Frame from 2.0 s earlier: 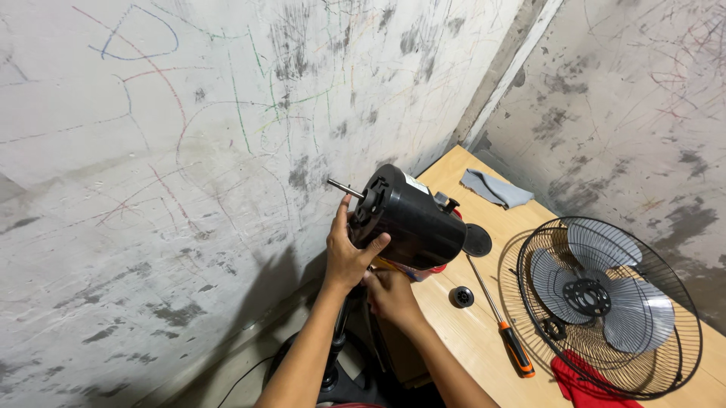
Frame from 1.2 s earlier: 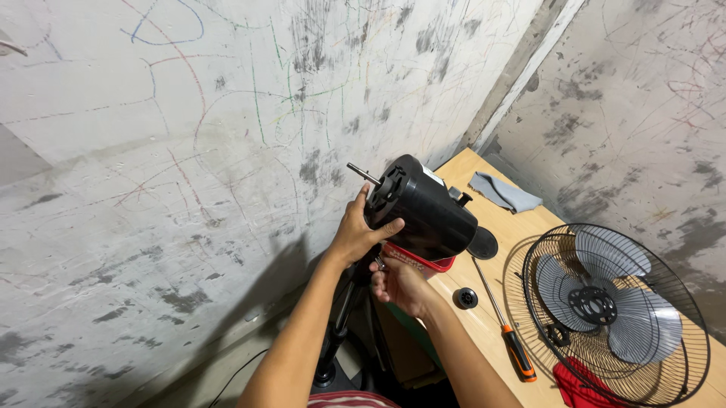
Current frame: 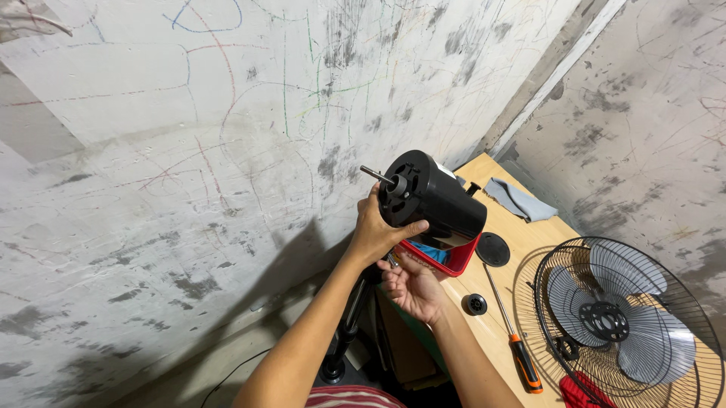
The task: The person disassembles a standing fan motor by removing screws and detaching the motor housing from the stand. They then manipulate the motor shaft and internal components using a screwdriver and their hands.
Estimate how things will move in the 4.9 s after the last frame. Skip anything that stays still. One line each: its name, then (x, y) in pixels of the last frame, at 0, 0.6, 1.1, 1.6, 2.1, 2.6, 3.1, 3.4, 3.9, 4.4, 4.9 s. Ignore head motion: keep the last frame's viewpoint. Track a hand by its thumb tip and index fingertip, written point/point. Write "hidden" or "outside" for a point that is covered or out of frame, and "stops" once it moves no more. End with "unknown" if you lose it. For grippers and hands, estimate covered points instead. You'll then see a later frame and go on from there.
black fan motor housing: (433, 199) (440, 210) (437, 216) (433, 222) (426, 228) (435, 240) (495, 258) (495, 251) (541, 273) (571, 289) (618, 307)
black fan stand pole: (348, 317) (348, 317) (348, 317) (348, 317) (348, 317) (348, 317) (391, 348) (411, 349) (420, 355) (430, 361) (466, 373)
small metal bolt: (391, 260) (393, 262) (391, 268) (388, 273) hidden hidden hidden hidden (463, 309) (477, 327) hidden
left hand: (426, 228)/(387, 185) (427, 237)/(398, 191) (422, 241)/(399, 200) (415, 243)/(393, 218) (399, 253)/(369, 201) (406, 261)/(379, 210) (472, 260)/(441, 218) (470, 242)/(445, 215) (519, 255)/(495, 229) (555, 272)/(520, 247) (603, 281)/(571, 264)
right hand: (404, 254)/(385, 264) (391, 263)/(392, 271) (388, 272)/(392, 281) (392, 270)/(380, 287) (378, 280)/(371, 292) (380, 292)/(376, 311) (420, 301)/(418, 319) (431, 303)/(429, 321) (463, 306)/(454, 324) (459, 326)/(474, 317) (493, 333)/(495, 329)

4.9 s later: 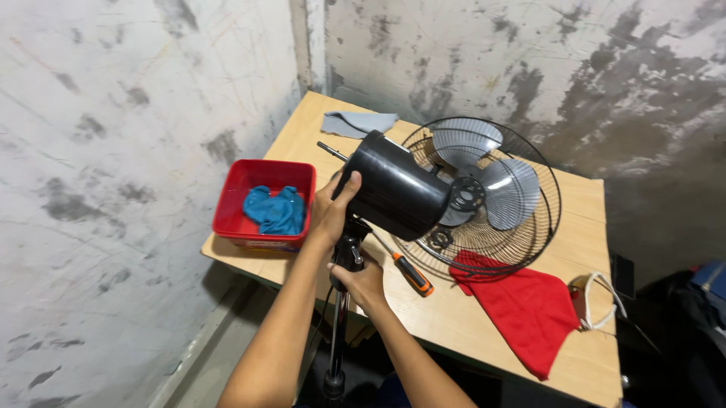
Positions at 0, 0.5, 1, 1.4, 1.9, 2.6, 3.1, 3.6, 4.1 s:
black fan stand pole: (339, 312) (360, 282) (359, 280) (361, 283) (360, 278) stops
small metal bolt: hidden hidden hidden hidden hidden (379, 263) (390, 263) (401, 264) (401, 264)
left hand: (357, 175)/(351, 169) (352, 183)/(357, 188) (365, 183)/(362, 178) (369, 186)/(367, 186) (360, 188)/(359, 191) (355, 186)/(359, 190) (351, 184)/(356, 190) (359, 190)/(358, 193) (354, 184)/(354, 185)
right hand: (330, 268)/(339, 260) (342, 271)/(355, 264) (357, 255)/(371, 251) (370, 250)/(361, 252) (368, 253)/(372, 254) (384, 272)/(375, 278) (357, 277)/(380, 254) (349, 270)/(353, 260) (341, 265)/(350, 263)

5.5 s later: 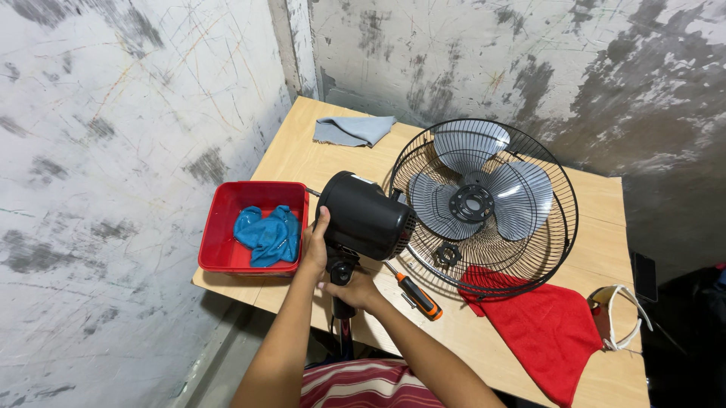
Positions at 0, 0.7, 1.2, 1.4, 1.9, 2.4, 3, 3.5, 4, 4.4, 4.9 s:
black fan motor housing: (365, 218) (368, 223) (374, 224) (367, 234) (376, 241) (378, 246) (378, 251) (371, 250) (370, 246) (376, 247) (384, 247)
left hand: (323, 208)/(340, 217) (331, 219)/(335, 222) (354, 222)/(346, 227) (349, 223)/(339, 229) (353, 221)/(342, 233) (361, 221)/(343, 234) (348, 241)/(341, 234) (328, 262)/(338, 268) (348, 295)/(339, 272) (363, 305)/(344, 283) (369, 304)/(354, 282)
right hand: (321, 288)/(328, 280) (323, 293)/(333, 284) (340, 297)/(358, 275) (333, 299)/(346, 282) (331, 307)/(346, 286) (331, 306)/(348, 293) (332, 304)/(344, 286) (327, 302)/(342, 284) (360, 289)/(348, 281) (352, 254)/(337, 274) (361, 255)/(349, 261)

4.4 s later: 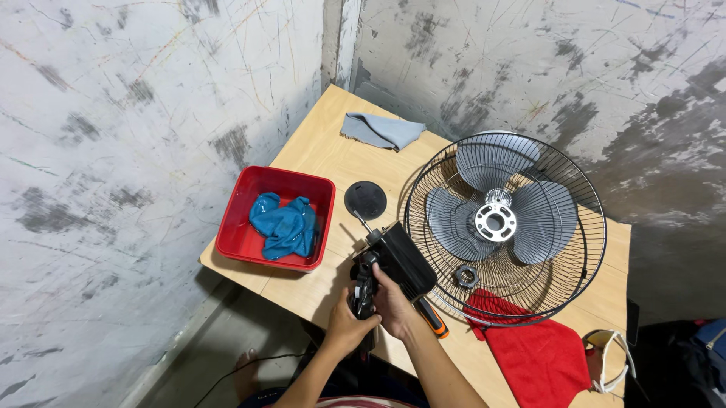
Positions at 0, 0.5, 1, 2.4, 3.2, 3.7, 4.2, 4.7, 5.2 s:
black fan motor housing: (400, 263) (413, 267) (423, 274) (435, 263) (432, 272) (440, 281) (477, 274) (481, 281) (481, 281)
black fan stand pole: (363, 304) (375, 310) (385, 324) (398, 356) (407, 356) (385, 327) (378, 319) (381, 307) (378, 309)
wire fan grille with blades: (503, 227) (503, 227) (503, 227) (503, 227) (495, 223) (483, 214) (465, 206) (473, 210) (473, 210)
left hand: (379, 320)/(360, 292) (392, 324)/(378, 297) (404, 336)/(387, 320) (410, 395)/(407, 331) (422, 395)/(405, 330) (398, 354)/(388, 316) (383, 341)/(383, 308) (396, 313)/(386, 300) (393, 313)/(382, 292)
right hand: (376, 265)/(355, 282) (389, 271)/(373, 273) (425, 258)/(399, 261) (464, 225)/(431, 235) (465, 234)/(426, 245) (458, 239)/(432, 269) (448, 248)/(456, 268) (403, 330)/(398, 323) (388, 301)/(377, 324)

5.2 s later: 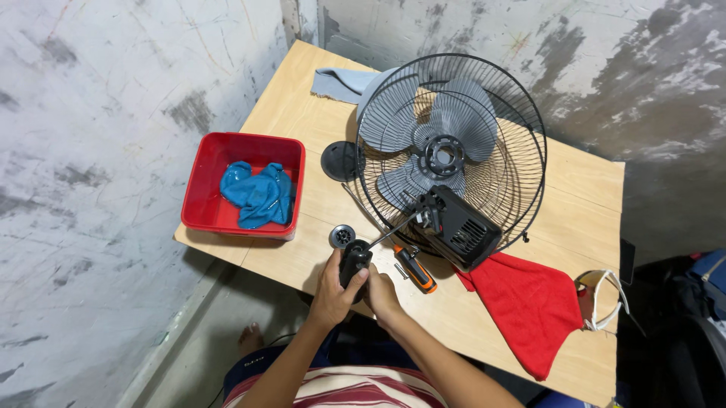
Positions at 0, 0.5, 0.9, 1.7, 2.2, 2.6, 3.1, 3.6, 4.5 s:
black fan stand pole: (353, 267) (346, 260) (346, 265) (337, 259) (341, 255) (344, 252) (345, 250) stops
black tilt-lock knob: (370, 278) (364, 277) (364, 281) (356, 273) (360, 270) (362, 269) (362, 268) (362, 266) (364, 262)
left hand: (368, 269)/(357, 251) (358, 261)/(350, 243) (357, 266)/(347, 244) (350, 261)/(342, 246) (353, 258)/(347, 243) (358, 253)/(348, 238) (359, 251)/(351, 236) (358, 249)/(351, 238) (357, 246)/(347, 245)
right hand: (370, 261)/(360, 285) (365, 262)/(368, 286) (357, 301)/(360, 267) (367, 282)/(360, 272) (363, 286)/(363, 255) (362, 282)/(358, 260) (367, 266)/(360, 262) (363, 261)/(356, 260) (357, 274)/(356, 255)

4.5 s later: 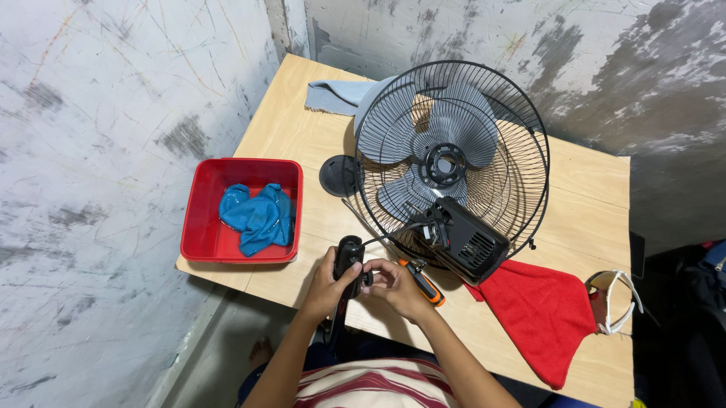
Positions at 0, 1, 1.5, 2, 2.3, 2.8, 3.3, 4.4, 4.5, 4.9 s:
black tilt-lock knob: (368, 278) (364, 276) (365, 277) (363, 276) (365, 277) (363, 278) (365, 275) (355, 271) stops
left hand: (360, 264)/(350, 263) (355, 263)/(349, 258) (356, 265)/(348, 260) (356, 263)/(347, 257) (355, 262)/(348, 254) (355, 264)/(342, 229) (356, 263)/(343, 230) (345, 260)/(331, 228) stops
right hand: (361, 291)/(360, 271) (365, 266)/(359, 285) (366, 265)/(360, 289) (379, 254)/(357, 291) (370, 286)/(362, 269) (366, 267)/(360, 276) (390, 253)/(373, 270) (356, 281)/(348, 261) (355, 281)/(349, 252) (359, 252)/(359, 290)

